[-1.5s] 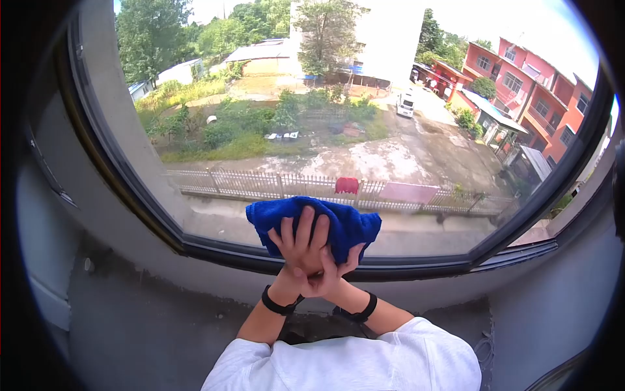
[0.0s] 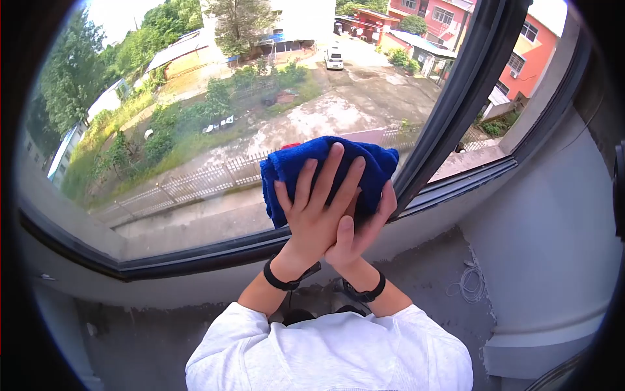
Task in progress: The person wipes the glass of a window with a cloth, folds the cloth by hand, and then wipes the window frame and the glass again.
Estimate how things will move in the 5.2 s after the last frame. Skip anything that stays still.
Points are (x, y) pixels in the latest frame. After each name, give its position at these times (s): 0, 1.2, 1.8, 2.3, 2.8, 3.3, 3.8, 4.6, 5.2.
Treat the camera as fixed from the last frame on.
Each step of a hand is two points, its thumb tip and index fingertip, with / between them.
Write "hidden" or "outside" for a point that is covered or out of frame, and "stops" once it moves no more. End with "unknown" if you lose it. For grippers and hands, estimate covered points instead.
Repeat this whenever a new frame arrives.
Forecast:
blue cleaning cloth: (328, 178) (178, 183) (372, 149) (80, 219) (68, 242) (315, 104) (329, 126) (78, 242) (154, 151)
left hand: (350, 190)/(354, 161) (225, 187)/(192, 151) (397, 167)/(406, 137) (102, 213)/(71, 200) (76, 235)/(57, 224) (319, 124)/(369, 69) (329, 145)/(371, 113) (71, 250)/(60, 243) (125, 166)/(112, 132)
right hand: (341, 220)/(387, 182) (180, 238)/(187, 189) (371, 196)/(404, 149) (84, 256)/(68, 238) (75, 276)/(57, 260) (314, 160)/(335, 95) (335, 153)/(349, 114) (90, 262)/(74, 255) (164, 197)/(148, 162)

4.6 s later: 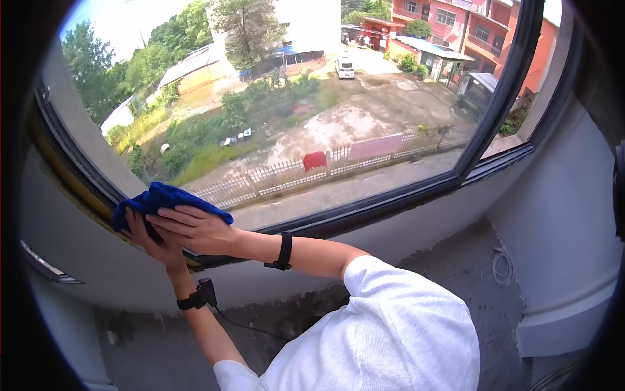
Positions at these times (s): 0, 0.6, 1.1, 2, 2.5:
blue cleaning cloth: (168, 209) (406, 90) (475, 123) (192, 230) (387, 130)
left hand: (154, 220)/(136, 211) (403, 89)/(405, 64) (481, 135)/(488, 121) (193, 243)/(168, 235) (408, 146)/(394, 121)
right hand: (182, 236)/(159, 227) (390, 127)/(395, 96) (463, 137)/(472, 121) (204, 247)/(184, 240) (392, 153)/(391, 140)

